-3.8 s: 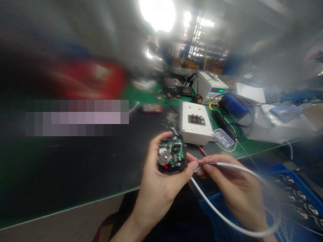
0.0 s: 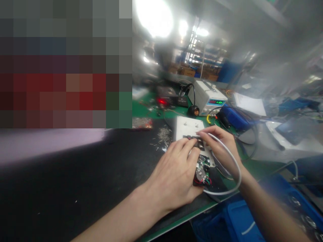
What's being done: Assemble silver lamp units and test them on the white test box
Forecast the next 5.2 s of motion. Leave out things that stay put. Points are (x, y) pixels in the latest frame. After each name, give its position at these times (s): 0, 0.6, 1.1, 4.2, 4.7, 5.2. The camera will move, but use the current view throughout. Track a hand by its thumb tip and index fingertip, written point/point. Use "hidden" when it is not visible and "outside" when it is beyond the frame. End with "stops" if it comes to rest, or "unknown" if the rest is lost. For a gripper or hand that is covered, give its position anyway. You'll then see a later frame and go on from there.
black housing with circuit board and white cable: (202, 171) (201, 170) (201, 172) hidden hidden (115, 196)
right hand: (201, 133)/(201, 134) (201, 135)/(201, 136) (198, 135)/(197, 136) outside unknown

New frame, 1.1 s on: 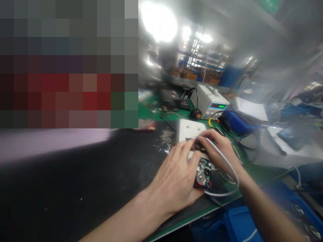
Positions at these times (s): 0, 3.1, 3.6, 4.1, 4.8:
black housing with circuit board and white cable: (203, 174) hidden hidden (121, 194) (122, 198)
silver cylindrical metal body: hidden outside hidden hidden (167, 196)
right hand: (201, 138)/(200, 139) outside unknown

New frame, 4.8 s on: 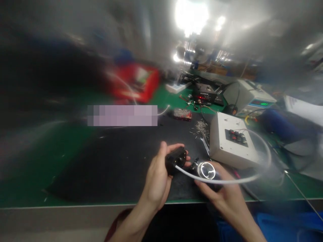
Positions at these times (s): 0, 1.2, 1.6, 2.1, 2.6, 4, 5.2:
black housing with circuit board and white cable: (176, 161) (191, 172) (191, 169) (192, 168) (192, 170) (193, 176) (194, 167)
silver cylindrical metal body: (206, 171) (208, 184) (209, 180) (209, 179) (208, 179) (199, 158) (195, 150)
left hand: (165, 144)/(182, 147) (185, 159)/(198, 158) (182, 150)/(196, 157) (184, 151)/(196, 158) (185, 152)/(196, 158) (193, 165)/(197, 160) (198, 161)/(198, 158)
right hand: (199, 180)/(202, 166) (199, 191)/(201, 171) (199, 193)/(200, 175) (200, 192)/(201, 172) (198, 193)/(198, 175) (259, 174)/(256, 163) (263, 163)/(262, 165)

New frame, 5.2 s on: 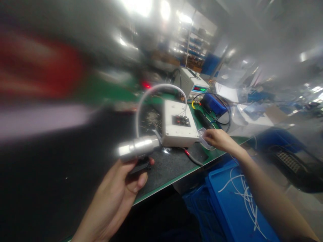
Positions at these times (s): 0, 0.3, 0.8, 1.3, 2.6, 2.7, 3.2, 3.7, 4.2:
black housing with circuit board and white cable: (139, 166) (139, 166) (137, 166) (138, 164) (139, 170) (136, 171) (130, 166) (137, 169) (136, 170)
silver cylindrical metal body: (138, 147) (137, 147) (134, 147) (137, 146) (143, 148) (143, 148) (147, 151) (141, 147) (142, 148)
small silver screw: hidden hidden hidden (206, 133) (147, 165) (143, 165) (143, 167) hidden hidden
small silver screw: hidden hidden hidden hidden hidden hidden hidden (164, 181) (164, 173)
left hand: (140, 158)/(144, 154) (139, 159)/(143, 154) (138, 158)/(144, 155) (137, 158)/(142, 154) (138, 160)/(142, 156) (137, 160)/(141, 156) (139, 159)/(140, 152) (133, 160)/(139, 155) (134, 162)/(139, 156)
right hand: (206, 138)/(205, 139) (207, 138)/(207, 139) (202, 137)/(200, 137) (208, 136)/(206, 136) (155, 169)/(151, 168) (151, 169)/(145, 168) (150, 171)/(141, 169) (171, 182)/(170, 179) (168, 177)/(166, 175)

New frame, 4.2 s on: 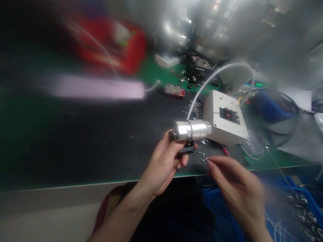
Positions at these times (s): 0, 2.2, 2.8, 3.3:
black housing with circuit board and white cable: (185, 147) (187, 187) (186, 194) (191, 201)
silver cylindrical metal body: (192, 130) (213, 213) (209, 221) (217, 234)
left hand: (185, 140)/(187, 136) (197, 184)/(196, 172) (211, 230)/(199, 182) outside/(202, 189)
right hand: (210, 166)/(209, 162) (232, 218)/(223, 195) (213, 165)/(211, 160) (214, 205)/(214, 204)

